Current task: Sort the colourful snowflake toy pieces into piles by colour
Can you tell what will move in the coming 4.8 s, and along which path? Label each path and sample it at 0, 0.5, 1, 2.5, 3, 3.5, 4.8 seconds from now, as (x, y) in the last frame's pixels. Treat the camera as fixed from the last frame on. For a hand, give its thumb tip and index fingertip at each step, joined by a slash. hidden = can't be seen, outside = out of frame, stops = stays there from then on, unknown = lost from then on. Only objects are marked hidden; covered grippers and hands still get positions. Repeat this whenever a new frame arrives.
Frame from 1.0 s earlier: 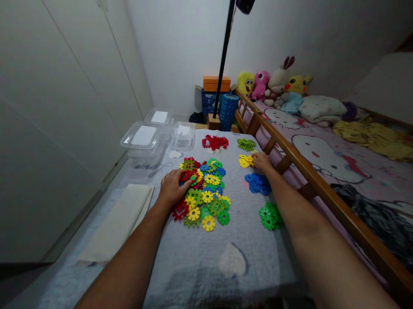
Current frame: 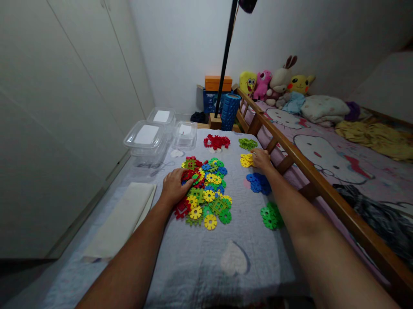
yellow snowflake piece: (216, 179) (216, 179) (216, 178) (261, 163) stops
blue snowflake piece: (223, 171) (223, 171) (223, 171) (223, 171) (223, 171) (223, 171) (255, 178)

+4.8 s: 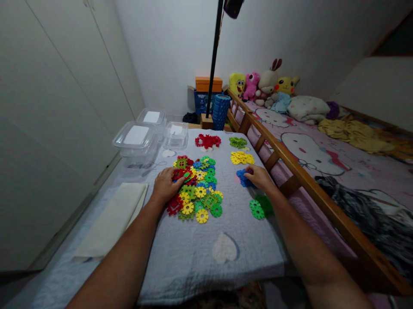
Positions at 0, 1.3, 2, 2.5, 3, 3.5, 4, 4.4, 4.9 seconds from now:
green snowflake piece: (210, 176) (211, 176) (251, 186) (256, 202) (254, 202) (254, 202) (254, 202) (254, 202) hidden
olive green snowflake piece: (210, 202) (210, 202) (210, 202) (210, 202) (210, 202) (210, 202) (210, 195) (208, 186) (223, 159)
right hand: (245, 175)/(245, 174) (211, 181)/(212, 178) (253, 184)/(253, 183) (259, 199)/(256, 198) (254, 199)/(251, 198) (212, 204)/(213, 195) (210, 199)/(211, 190) (209, 183)/(212, 182) (224, 155)/(228, 156)

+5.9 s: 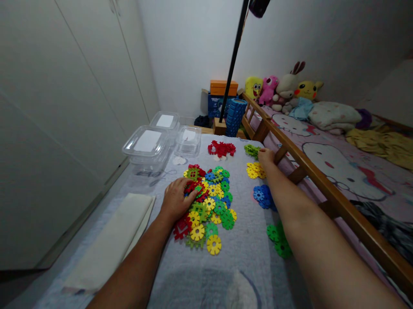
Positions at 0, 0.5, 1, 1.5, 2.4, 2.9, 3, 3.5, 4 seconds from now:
green snowflake piece: (225, 173) (225, 173) (225, 173) (227, 176) (292, 237) (295, 240) stops

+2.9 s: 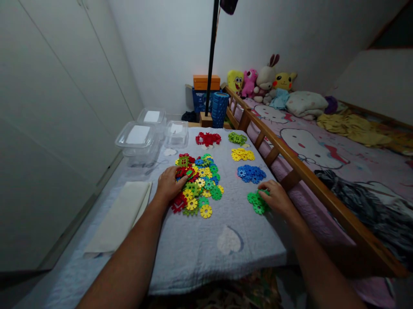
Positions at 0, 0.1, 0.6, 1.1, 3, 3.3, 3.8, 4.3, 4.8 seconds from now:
olive green snowflake piece: (207, 160) (207, 160) (207, 160) (205, 158) hidden (233, 136) stops
right hand: (258, 191)/(257, 191) (253, 186)/(251, 186) (209, 163)/(210, 159) (206, 162)/(208, 159) unknown

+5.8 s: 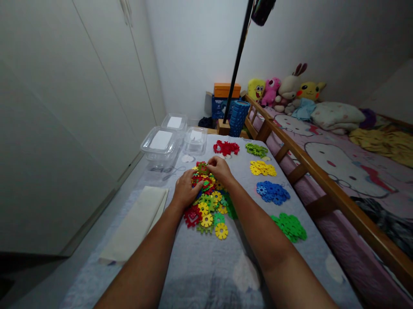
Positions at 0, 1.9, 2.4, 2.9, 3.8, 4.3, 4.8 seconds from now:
olive green square snowflake piece: (203, 168) hidden (259, 152) stops
red snowflake piece: hidden (204, 167) (204, 167) (204, 167) (204, 172) (206, 170) (232, 152)

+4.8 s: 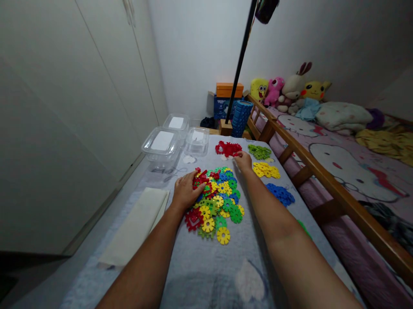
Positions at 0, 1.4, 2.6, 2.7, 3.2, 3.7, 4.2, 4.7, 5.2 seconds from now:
red snowflake piece: hidden (216, 174) hidden hidden (234, 154) (234, 153) (234, 153) hidden hidden
red snowflake piece: hidden hidden (213, 176) (213, 176) (213, 176) (213, 176) (214, 175) (233, 156) (234, 156)
right hand: (235, 159)/(234, 155) (222, 172)/(219, 169) unknown

